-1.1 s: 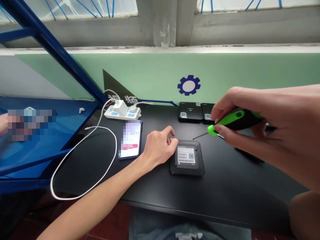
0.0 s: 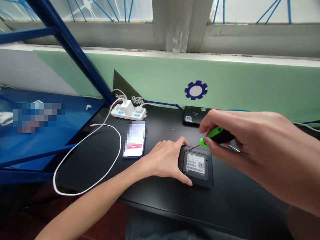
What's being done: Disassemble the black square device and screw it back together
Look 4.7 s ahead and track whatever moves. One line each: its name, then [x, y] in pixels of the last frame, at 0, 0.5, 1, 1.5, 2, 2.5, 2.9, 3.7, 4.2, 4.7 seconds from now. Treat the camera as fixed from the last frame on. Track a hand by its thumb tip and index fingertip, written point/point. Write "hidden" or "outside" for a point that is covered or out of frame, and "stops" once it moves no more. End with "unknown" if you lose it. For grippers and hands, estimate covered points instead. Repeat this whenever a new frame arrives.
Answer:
green and black screwdriver: [214, 137] [206, 135] [201, 133] stops
left hand: [193, 187]/[186, 150] [194, 187]/[184, 151] [195, 187]/[183, 153] [197, 188]/[183, 153] [197, 187]/[185, 151] [198, 187]/[185, 152] [197, 187]/[184, 154] [198, 166]/[187, 149] [186, 157]/[183, 156] [187, 153]/[185, 155]
right hand: [208, 140]/[208, 141] [200, 141]/[199, 139] [184, 132]/[203, 138] [186, 130]/[199, 133] [189, 132]/[196, 133] [190, 128]/[197, 132] [192, 128]/[196, 128] [191, 132]/[197, 131] stops

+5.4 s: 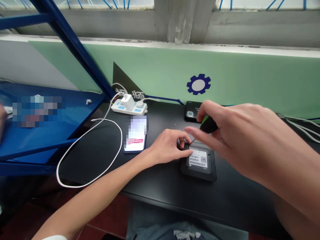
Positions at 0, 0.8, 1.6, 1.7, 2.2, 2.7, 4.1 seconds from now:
green and black screwdriver: [207, 125] [214, 121] [210, 124] [208, 126] [206, 127] [207, 126] [208, 129]
right hand: [198, 128]/[202, 124] [207, 121]/[203, 112] [201, 126]/[199, 117] [198, 127]/[199, 121] [197, 127]/[203, 128] [198, 127]/[203, 130] [197, 131]/[201, 125]

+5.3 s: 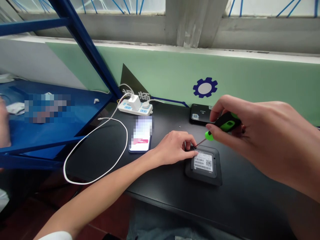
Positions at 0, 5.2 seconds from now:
left hand: [198, 154]/[195, 150] [172, 131]/[175, 132]

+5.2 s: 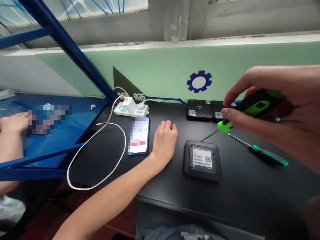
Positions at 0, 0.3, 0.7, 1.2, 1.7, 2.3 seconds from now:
green and black screwdriver: hidden [246, 111] [240, 114] [238, 121] [220, 165] [221, 160]
left hand: [170, 130]/[173, 131] [170, 130]/[174, 130] [172, 130]/[173, 132] [174, 157]/[177, 160] [203, 186]/[190, 147] [202, 178]/[197, 147]

